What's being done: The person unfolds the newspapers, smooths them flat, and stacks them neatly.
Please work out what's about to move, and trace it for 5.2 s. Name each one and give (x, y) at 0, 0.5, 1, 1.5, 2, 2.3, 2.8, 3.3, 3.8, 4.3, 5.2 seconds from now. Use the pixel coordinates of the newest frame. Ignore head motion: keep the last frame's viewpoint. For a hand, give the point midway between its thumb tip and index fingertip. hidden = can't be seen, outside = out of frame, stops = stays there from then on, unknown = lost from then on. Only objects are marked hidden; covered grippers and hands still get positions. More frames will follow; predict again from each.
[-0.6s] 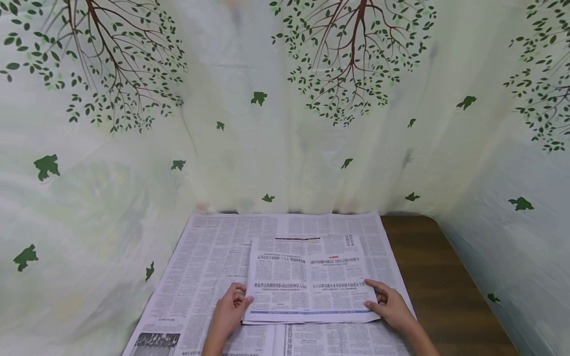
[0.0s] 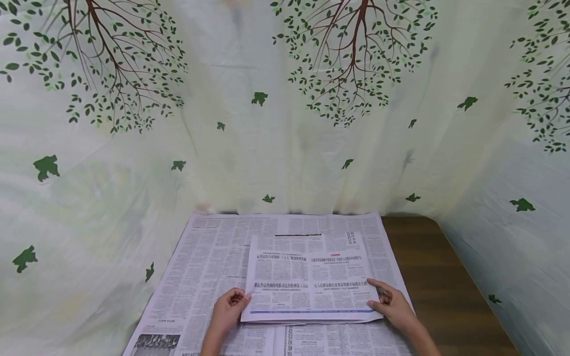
printed newspaper sheet: (309, 278) (310, 281) (311, 281) (311, 284) (312, 286) (313, 286) (315, 289) (317, 290) (318, 295) stops
left hand: (241, 295) (242, 290) (244, 296) (248, 297) (249, 289) (247, 285) (248, 291) (242, 290) (244, 288) (254, 277) (254, 275)
right hand: (360, 291) (360, 292) (361, 292) (361, 293) (366, 288) (365, 288) (360, 284) (368, 283) (368, 282) (369, 284) (370, 275)

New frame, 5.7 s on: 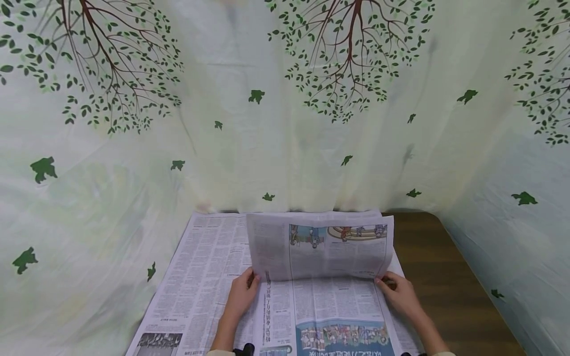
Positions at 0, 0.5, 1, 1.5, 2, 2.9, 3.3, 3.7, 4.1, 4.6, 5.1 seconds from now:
left hand: (252, 272) (253, 276) (255, 278) (255, 276) (255, 275) (296, 294) (319, 304) (327, 309) (336, 309) (348, 306) (358, 295)
right hand: (367, 277) (368, 280) (368, 278) (369, 276) (366, 282) (364, 292) (362, 291) (362, 295) (362, 295) (359, 296) (358, 301)

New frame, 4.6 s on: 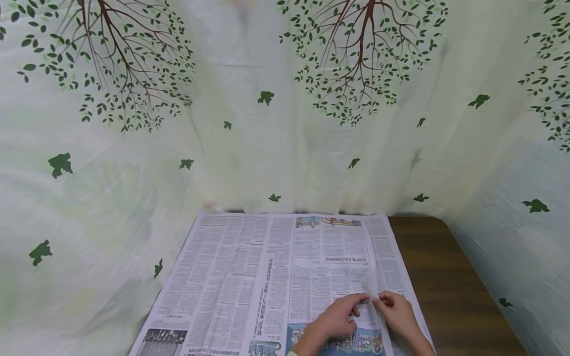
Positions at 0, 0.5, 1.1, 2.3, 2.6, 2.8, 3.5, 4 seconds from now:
printed newspaper sheet: (318, 282) (319, 282) (320, 282) (322, 280) (324, 279) (325, 277) (334, 281) (335, 281)
left hand: (353, 309) (363, 298) (360, 294) (352, 288) (354, 284) (351, 284) (329, 275) (310, 271)
right hand: (364, 299) (364, 304) (366, 299) (362, 292) (362, 292) (363, 291) (369, 290) (374, 290)

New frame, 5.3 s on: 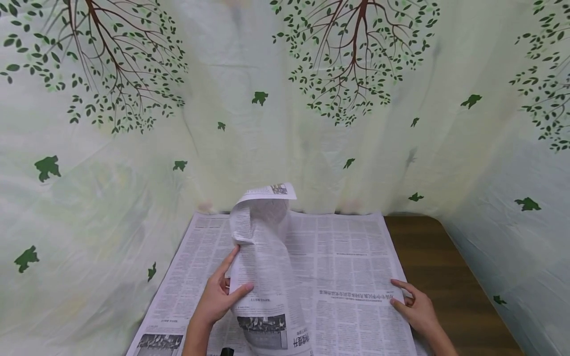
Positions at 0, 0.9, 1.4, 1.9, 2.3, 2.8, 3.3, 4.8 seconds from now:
printed newspaper sheet: (312, 281) (296, 280) (291, 279) (291, 279) (290, 280) (291, 280) (292, 280) hidden
left hand: (237, 265) (208, 270) (197, 272) (185, 276) (179, 280) (173, 290) (169, 297) unknown
right hand: (382, 291) (390, 293) (394, 293) (397, 293) stops

